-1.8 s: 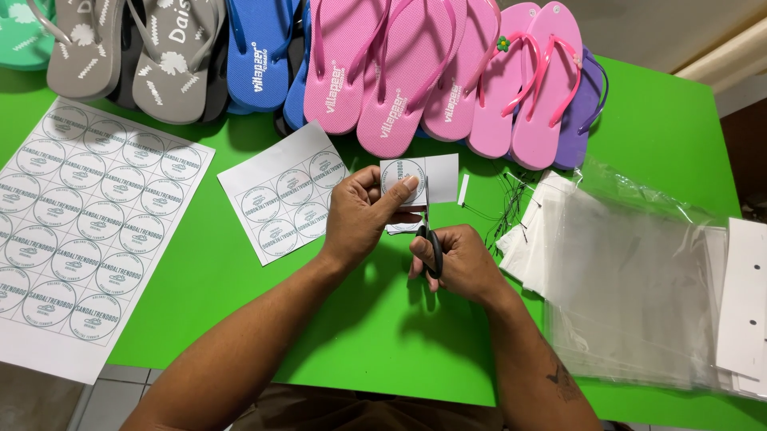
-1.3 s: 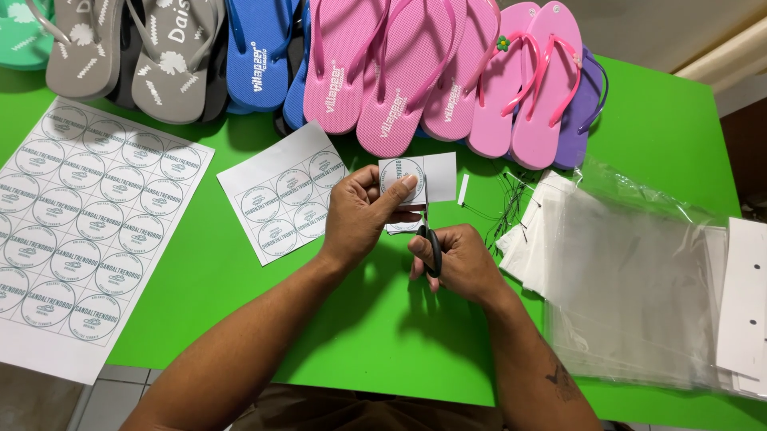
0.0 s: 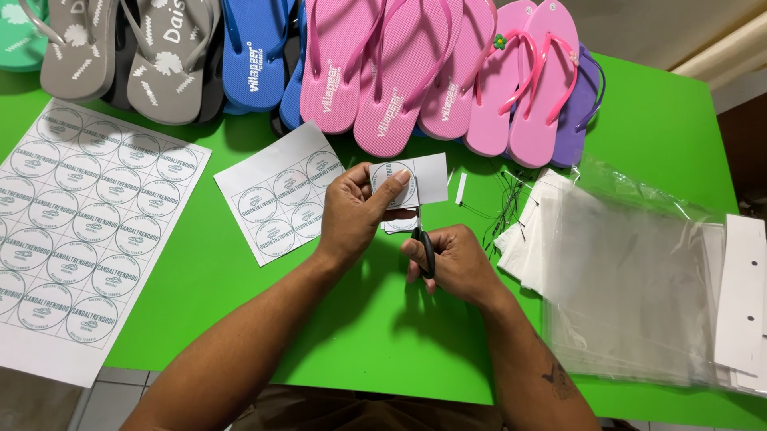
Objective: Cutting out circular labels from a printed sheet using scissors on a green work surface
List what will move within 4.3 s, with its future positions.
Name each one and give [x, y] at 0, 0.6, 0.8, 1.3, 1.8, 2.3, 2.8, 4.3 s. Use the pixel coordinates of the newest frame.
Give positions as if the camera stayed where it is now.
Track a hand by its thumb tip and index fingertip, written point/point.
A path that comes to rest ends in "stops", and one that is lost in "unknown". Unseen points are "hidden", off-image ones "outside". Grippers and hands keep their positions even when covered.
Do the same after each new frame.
single paper label with round logo: [395, 184] [404, 193] [404, 193] [403, 192] [403, 193] [400, 193] [404, 201] [403, 201]
left hand: [406, 175]/[397, 185] [420, 183]/[407, 192] [417, 184]/[405, 192] [419, 183]/[406, 192] [420, 181]/[406, 191] [407, 180]/[399, 187] [413, 189]/[403, 194] [411, 190]/[402, 193]

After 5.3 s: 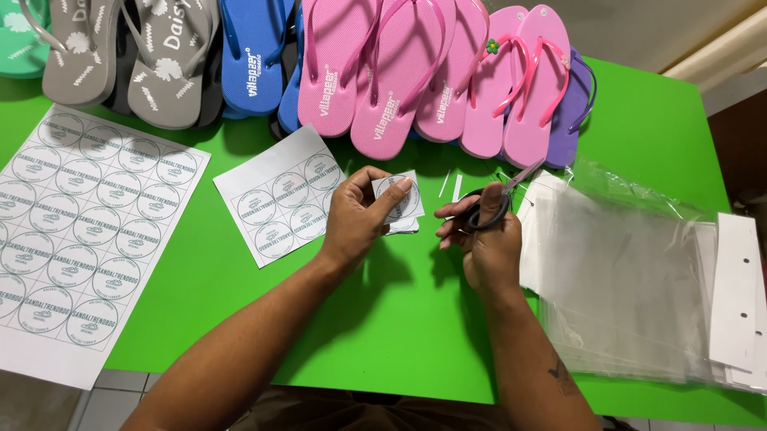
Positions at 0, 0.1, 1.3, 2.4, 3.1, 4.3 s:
black-handled scissors: [499, 199] [501, 201] [480, 205] [421, 238] stops
single paper label with round logo: [398, 196] [399, 199] [419, 198] [400, 173] stops
left hand: [409, 182]/[400, 188] [410, 183]/[401, 189] [426, 209]/[417, 212] [410, 180]/[402, 191] stops
right hand: [500, 184]/[458, 213] [503, 184]/[459, 203] [437, 206]/[468, 188] [408, 234]/[405, 264] [407, 233]/[405, 265] [401, 233]/[406, 267]

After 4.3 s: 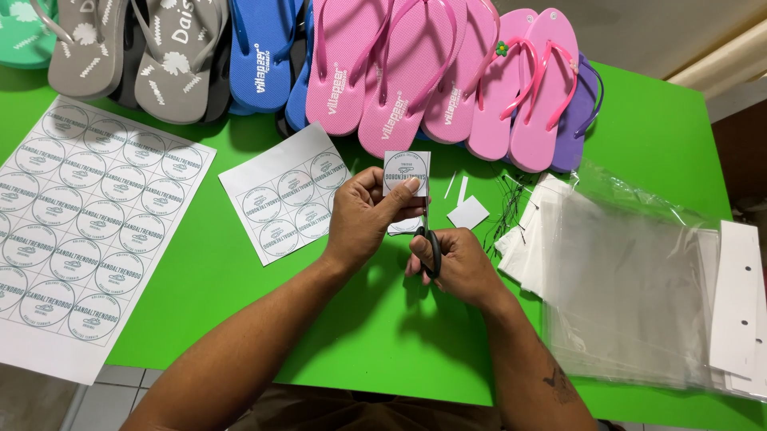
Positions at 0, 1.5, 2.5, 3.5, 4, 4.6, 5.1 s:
single paper label with round logo: [406, 175] [402, 182] [402, 184] [399, 189] stops

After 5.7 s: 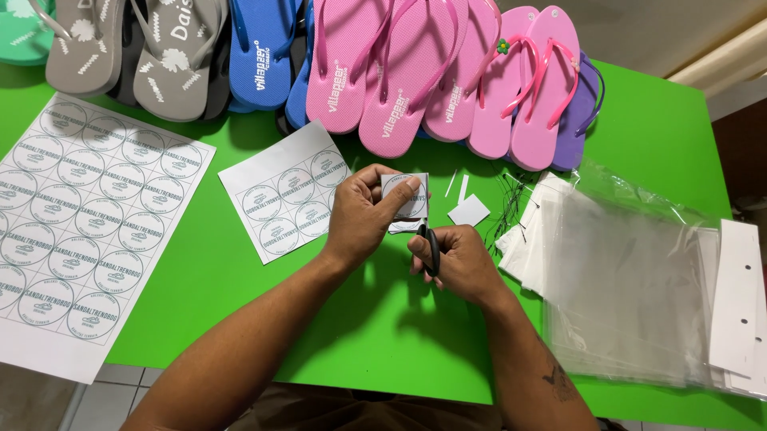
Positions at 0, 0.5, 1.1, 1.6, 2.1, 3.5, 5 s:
black-handled scissors: [428, 232] [430, 233] [431, 232] [432, 225] [491, 202] [462, 204] [474, 206]
single paper label with round logo: [405, 195] [407, 198] [407, 198] [406, 198] [414, 198] [411, 211] [408, 216]
small sheet of six printed labels: [288, 192] [288, 192] [288, 192] [288, 192] [288, 192] [288, 192] [307, 215]
left hand: [422, 181]/[414, 182] [426, 183]/[419, 183] [417, 185]/[410, 186] [419, 181]/[414, 181] [429, 187]/[419, 187] [406, 230]/[406, 188] [300, 153]/[304, 138]
right hand: [406, 235]/[414, 268] [408, 234]/[415, 266] [407, 234]/[417, 268] [412, 227]/[420, 265] [471, 189]/[454, 208] [431, 208]/[456, 204] [442, 201]/[454, 200]

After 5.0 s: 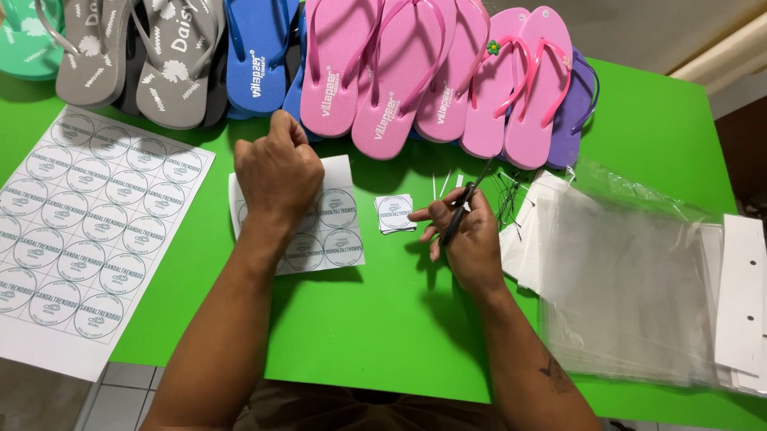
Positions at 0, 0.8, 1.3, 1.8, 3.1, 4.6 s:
black-handled scissors: [464, 205] [514, 207] [502, 199] [440, 229] [426, 237] [425, 232]
small sheet of six printed labels: [300, 217] [433, 166] [409, 155] [368, 111] [399, 134] [394, 131]
left hand: [294, 157]/[297, 142] [404, 168]/[395, 157] [402, 176]/[387, 173] [372, 146]/[355, 150] [392, 173]/[384, 167] [389, 168]/[381, 167]
right hand: [431, 200]/[445, 199] [471, 194]/[503, 191] [464, 190]/[495, 188] [427, 225]/[419, 250] [410, 236]/[412, 269] [406, 233]/[412, 270]

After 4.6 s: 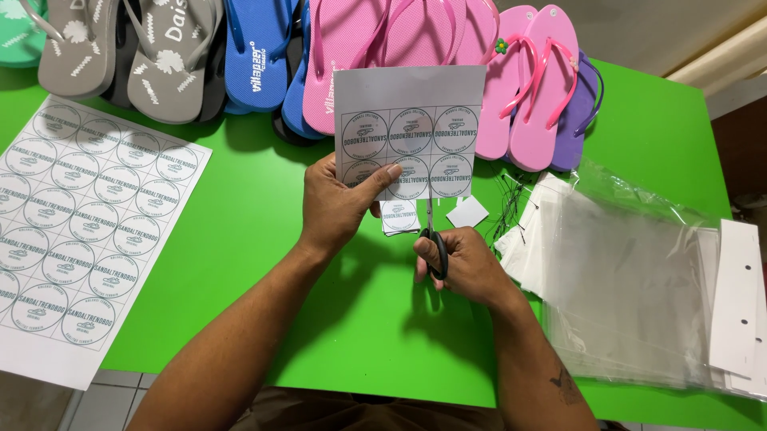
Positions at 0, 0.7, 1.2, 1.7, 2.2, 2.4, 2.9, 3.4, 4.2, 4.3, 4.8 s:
small sheet of six printed labels: [407, 134] [404, 133] [415, 140] [414, 140] [413, 140] [414, 140] [421, 146] [420, 147] [418, 146] [419, 146] [408, 153]
left hand: [398, 171]/[389, 169] [401, 171]/[386, 167] [405, 179]/[392, 177] [405, 178]/[392, 177] [406, 177]/[393, 174] [405, 179]/[392, 175] [409, 187]/[396, 182] [409, 187]/[396, 184] [408, 185]/[395, 182] [409, 184]/[396, 181] [411, 183]/[392, 171]

